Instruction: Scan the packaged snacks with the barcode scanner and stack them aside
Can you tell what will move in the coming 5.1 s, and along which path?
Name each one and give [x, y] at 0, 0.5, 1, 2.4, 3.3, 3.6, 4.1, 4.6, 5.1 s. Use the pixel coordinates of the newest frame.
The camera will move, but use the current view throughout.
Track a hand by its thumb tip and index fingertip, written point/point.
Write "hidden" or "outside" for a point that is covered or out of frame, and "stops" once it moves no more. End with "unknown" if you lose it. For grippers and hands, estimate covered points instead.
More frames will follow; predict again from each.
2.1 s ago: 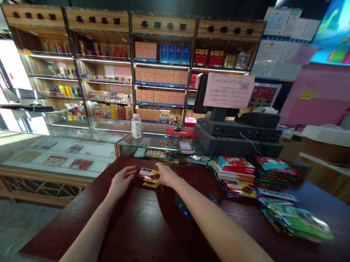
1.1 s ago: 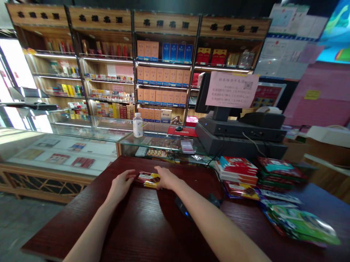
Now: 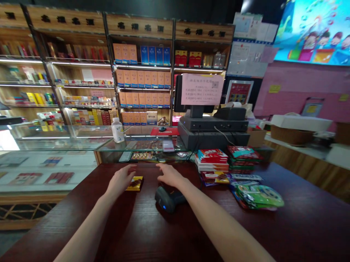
maroon and yellow snack packet: [215, 176] [215, 176] [215, 176] [217, 173] [182, 163] [176, 164] [173, 167] stops
left hand: [134, 172]/[137, 167] [166, 167]/[168, 164] [189, 170]/[192, 166] [205, 180]/[206, 166] [171, 169]/[172, 155] [166, 171]/[165, 157] [163, 174]/[162, 160] [163, 167]/[161, 163] [162, 171]/[159, 157]
right hand: [159, 179]/[156, 165] [189, 175]/[185, 165] [213, 177]/[207, 164] [227, 185]/[217, 164] [193, 172]/[189, 153] [186, 172]/[183, 155] [184, 175]/[180, 159] [184, 168]/[183, 165] [184, 165]/[184, 165]

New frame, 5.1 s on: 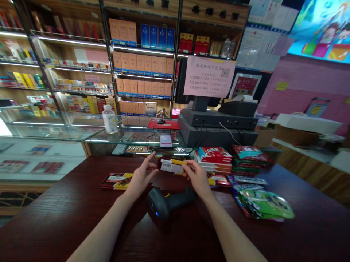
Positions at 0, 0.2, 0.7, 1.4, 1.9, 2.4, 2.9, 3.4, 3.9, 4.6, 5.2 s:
maroon and yellow snack packet: [172, 167] [172, 167] [170, 170] [162, 164] [153, 159] [153, 160] [153, 160] [153, 160] [152, 158] [151, 158] [158, 161]
black barcode scanner: [168, 202] [168, 202] [168, 202] [168, 202] [167, 201] [168, 187] [170, 185] [166, 198] [174, 181] [171, 187] [164, 204]
left hand: [157, 170]/[155, 154] [158, 175]/[159, 154] [157, 175]/[161, 157] [150, 172]/[155, 156] [141, 167]/[145, 152] [141, 168]/[145, 153] [142, 168]/[145, 153] [141, 168]/[145, 153] [140, 167]/[143, 152] [140, 166]/[142, 152] [146, 169]/[148, 154]
right hand: [183, 165]/[183, 164] [183, 165]/[183, 164] [181, 166]/[181, 165] [182, 172]/[180, 162] [177, 217]/[165, 188] [177, 199]/[169, 181] [179, 196]/[172, 180] [177, 212]/[167, 189] [181, 195]/[175, 177] [180, 203]/[172, 182] [173, 211]/[166, 190]

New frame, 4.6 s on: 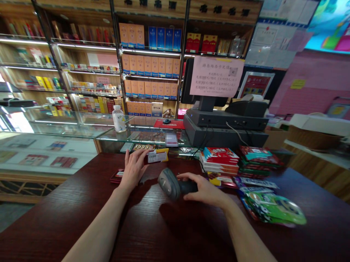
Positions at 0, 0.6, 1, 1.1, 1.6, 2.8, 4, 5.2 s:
maroon and yellow snack packet: [157, 156] [164, 159] [172, 166] [173, 167] [169, 161] [131, 164] [130, 173] [125, 173]
black barcode scanner: [176, 186] [169, 201] stops
left hand: [146, 163]/[149, 150] [152, 166]/[154, 152] [159, 171]/[163, 156] [160, 172]/[164, 157] [155, 166]/[155, 152] [116, 164]/[118, 156] [112, 177]/[115, 166] [189, 174]/[195, 168]
right hand: [184, 200]/[177, 180] [178, 207]/[171, 188] [185, 167]/[183, 161] [185, 167]/[182, 162] [179, 161]/[178, 161] [141, 162]/[143, 157] unknown

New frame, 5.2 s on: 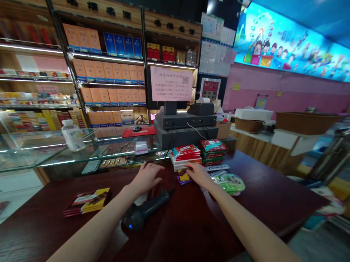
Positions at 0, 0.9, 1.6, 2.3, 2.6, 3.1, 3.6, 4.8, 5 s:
maroon and yellow snack packet: [184, 175] [192, 173] [180, 168] [144, 172] [140, 176] [138, 173] [143, 172] [140, 178] [137, 177]
left hand: [159, 178]/[165, 170] [183, 182]/[182, 168] [170, 177]/[170, 163] [132, 182]/[137, 165] [129, 187]/[132, 170] [127, 178]/[131, 171] [131, 181]/[129, 164] [130, 189]/[133, 169] [127, 187]/[131, 169]
right hand: [188, 171]/[184, 166] [201, 181]/[194, 164] [191, 175]/[185, 159] [161, 179]/[154, 160] [158, 181]/[152, 164] [154, 176]/[155, 172] [156, 173]/[158, 167] [154, 185]/[152, 164] [155, 184]/[154, 162]

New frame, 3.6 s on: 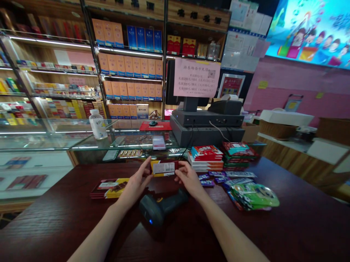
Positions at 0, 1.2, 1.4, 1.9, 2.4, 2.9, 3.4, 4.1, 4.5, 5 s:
maroon and yellow snack packet: [164, 168] [161, 174] [159, 173] [146, 165] [141, 162] [140, 163] [140, 162] [142, 163] [149, 168] [153, 169]
black barcode scanner: [161, 207] [161, 207] [161, 207] [161, 207] [163, 193] [167, 184] [167, 187] [162, 204] stops
left hand: [150, 175]/[149, 158] [149, 183]/[153, 163] [146, 181]/[151, 164] [133, 175]/[137, 159] [128, 172]/[132, 156] [128, 172]/[131, 156] [128, 172]/[131, 157] [130, 173]/[132, 157] [135, 175]/[140, 160] [138, 175]/[145, 162]
right hand: [176, 170]/[177, 164] [172, 183]/[171, 161] [174, 182]/[174, 159] [171, 221]/[158, 193] [171, 204]/[162, 184] [172, 197]/[167, 181] [172, 202]/[167, 184] [168, 201]/[163, 188] [171, 171]/[169, 165] [168, 169]/[166, 164]

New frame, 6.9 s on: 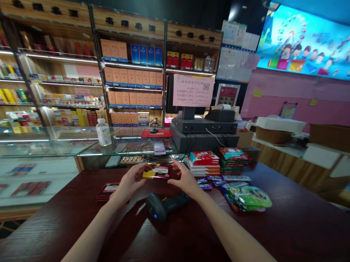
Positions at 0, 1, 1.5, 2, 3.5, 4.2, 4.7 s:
maroon and yellow snack packet: [156, 171] [119, 185] [114, 188] stops
left hand: [145, 179]/[147, 164] [105, 194]/[111, 172] [97, 197]/[107, 175] [96, 200]/[107, 175] [176, 171]/[182, 163] [196, 165]/[201, 161] [192, 164]/[195, 163]
right hand: [169, 182]/[171, 159] [131, 195]/[130, 163] [123, 200]/[125, 168] [122, 200]/[125, 169] [196, 171]/[194, 158] [215, 166]/[212, 157] [213, 168]/[214, 154]

